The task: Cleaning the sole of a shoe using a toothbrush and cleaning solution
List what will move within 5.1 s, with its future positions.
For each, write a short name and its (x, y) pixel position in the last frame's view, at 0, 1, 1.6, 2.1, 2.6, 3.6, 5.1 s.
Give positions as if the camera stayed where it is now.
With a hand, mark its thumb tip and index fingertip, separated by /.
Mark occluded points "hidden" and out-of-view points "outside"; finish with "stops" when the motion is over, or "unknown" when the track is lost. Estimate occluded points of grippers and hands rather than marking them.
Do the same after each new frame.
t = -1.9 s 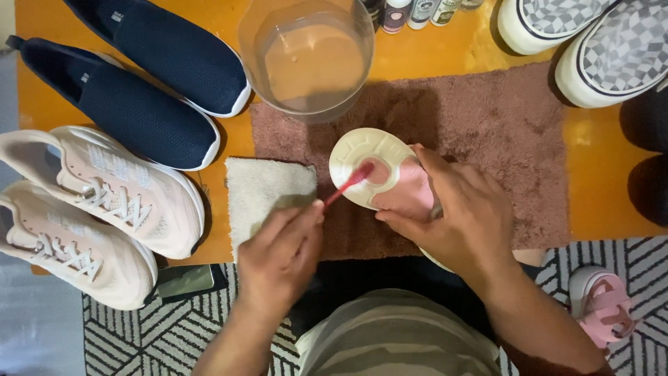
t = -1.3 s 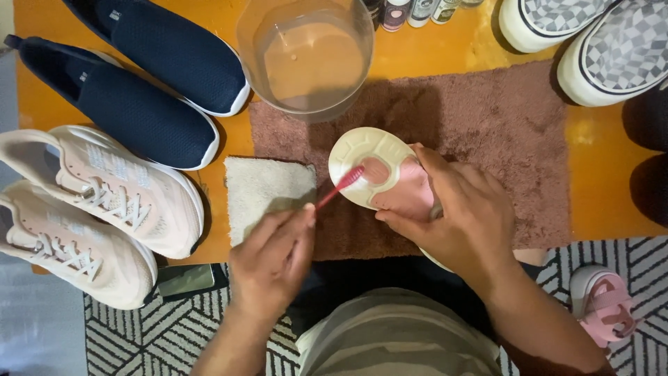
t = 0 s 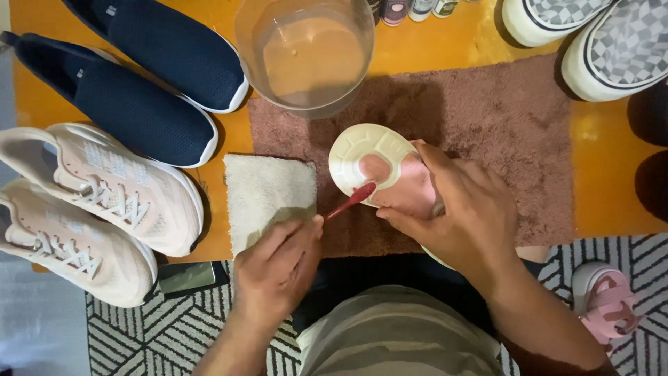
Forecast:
red toothbrush: (336, 211) (318, 208) (317, 206) (327, 214) (333, 221) (314, 198) (344, 192)
left hand: (313, 232)/(312, 221) (303, 230)/(302, 222) (302, 229)/(301, 221) (309, 231)/(308, 225) (310, 235)/(307, 226) (301, 224)/(297, 214) (325, 215)/(324, 200)

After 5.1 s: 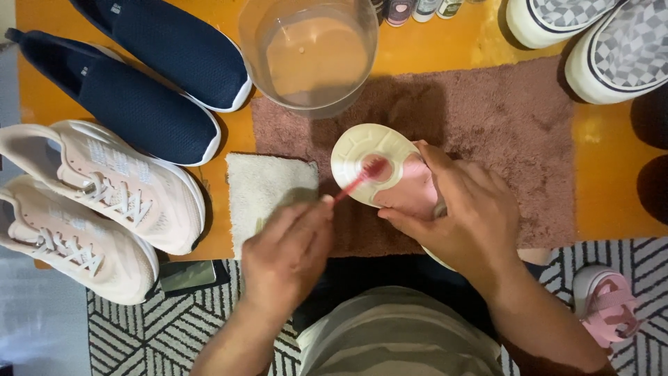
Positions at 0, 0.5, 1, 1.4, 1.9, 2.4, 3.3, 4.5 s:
red toothbrush: (347, 191) (336, 185) (353, 196) (335, 184) (349, 195) (352, 194) stops

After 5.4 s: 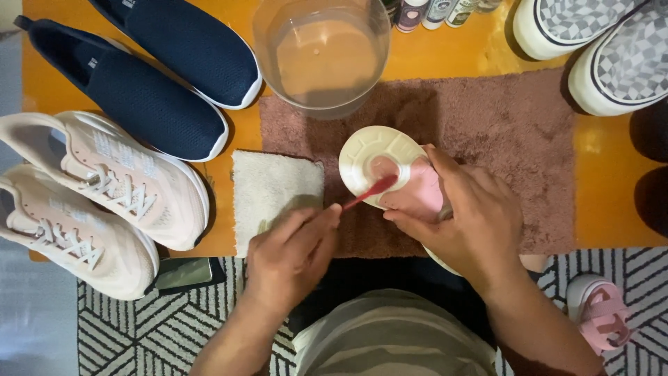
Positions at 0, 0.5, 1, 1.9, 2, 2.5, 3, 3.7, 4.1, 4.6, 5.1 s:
red toothbrush: (358, 200) (332, 186) (331, 201) (331, 206) (322, 201) (317, 202) (340, 217) (312, 181) (322, 183) (327, 177) (335, 172)
left hand: (330, 220)/(331, 211) (314, 214)/(314, 203) (309, 222)/(308, 215) (309, 226)/(311, 220) (303, 222)/(305, 213) (303, 226)/(302, 216) (314, 231)/(313, 221) (301, 210)/(299, 196) (307, 211)/(304, 196) (310, 203)/(310, 188) (318, 204)/(315, 185)

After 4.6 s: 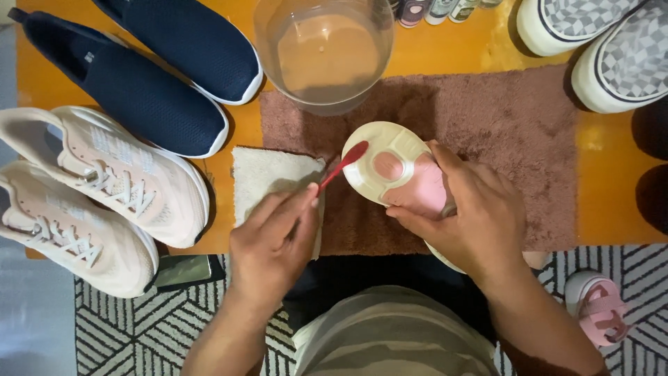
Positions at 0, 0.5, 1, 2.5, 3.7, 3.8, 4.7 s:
red toothbrush: (331, 175) (338, 171) (348, 172) (341, 155) (350, 152) (349, 150) (385, 165)
left hand: (313, 202)/(313, 186) (321, 202)/(319, 183) (327, 204)/(327, 183) (322, 186)/(326, 166) (332, 187)/(336, 171) (327, 180)/(334, 164) (354, 193)/(364, 176)

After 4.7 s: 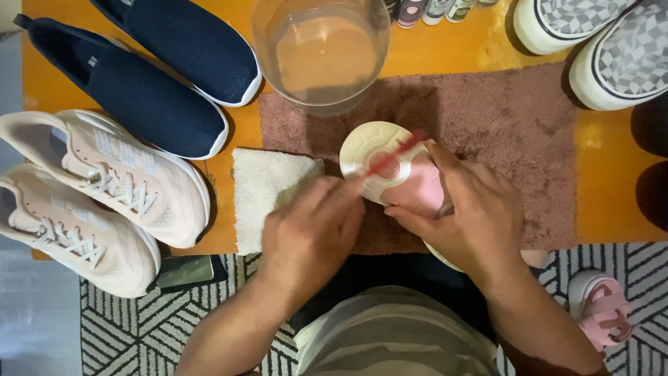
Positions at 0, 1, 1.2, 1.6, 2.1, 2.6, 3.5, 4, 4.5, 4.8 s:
red toothbrush: (382, 164) (383, 165) (385, 174) (355, 167) (304, 170) (366, 189) (357, 211) stops
small pink sandal with cream sole: (412, 184) (410, 184) (411, 186) (412, 187) (435, 196) (455, 182) (456, 176) (452, 173) stops
small white cloth: (269, 188) (269, 188) (269, 188) (269, 188) (269, 188) (269, 188) (278, 209) (267, 198) (309, 202) (311, 189)
left hand: (351, 192)/(360, 174) (350, 198)/(359, 177) (356, 198)/(363, 183) (334, 202)/(340, 183) (302, 213)/(299, 182) (372, 221)/(361, 198) (266, 211)/(269, 197) (247, 198)/(244, 180) (321, 240)/(321, 210) (314, 238)/(317, 206)
right hand: (386, 211)/(433, 147) (384, 209)/(432, 147) (384, 210)/(433, 147) (386, 212)/(430, 146) (403, 226)/(451, 149) (438, 212)/(477, 136) (436, 209)/(467, 125) (434, 205)/(466, 130) stops

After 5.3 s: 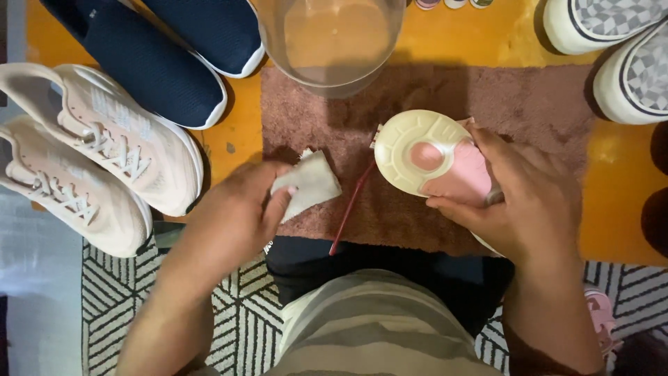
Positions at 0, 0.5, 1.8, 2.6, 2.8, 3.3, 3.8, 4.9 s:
small pink sandal with cream sole: (454, 171) (452, 172) (450, 172) (449, 170) (454, 173) (458, 173) (466, 188) (459, 174)
small white cloth: (307, 184) (314, 185) (438, 191) (463, 230) (528, 190) (493, 193) (554, 169) (457, 172)
left hand: (291, 195)/(291, 176) (304, 197)/(293, 174) (379, 214)/(395, 164) (384, 231)/(416, 194) (399, 171)/(409, 156) (408, 218)/(427, 177) (460, 172)/(461, 147) (405, 178)/(423, 146)
right hand: (428, 204)/(474, 129) (428, 203)/(474, 126) (427, 202)/(469, 128) (429, 204)/(467, 121) (429, 202)/(471, 125) (438, 193)/(469, 134) (434, 198)/(473, 160) (430, 198)/(467, 126)

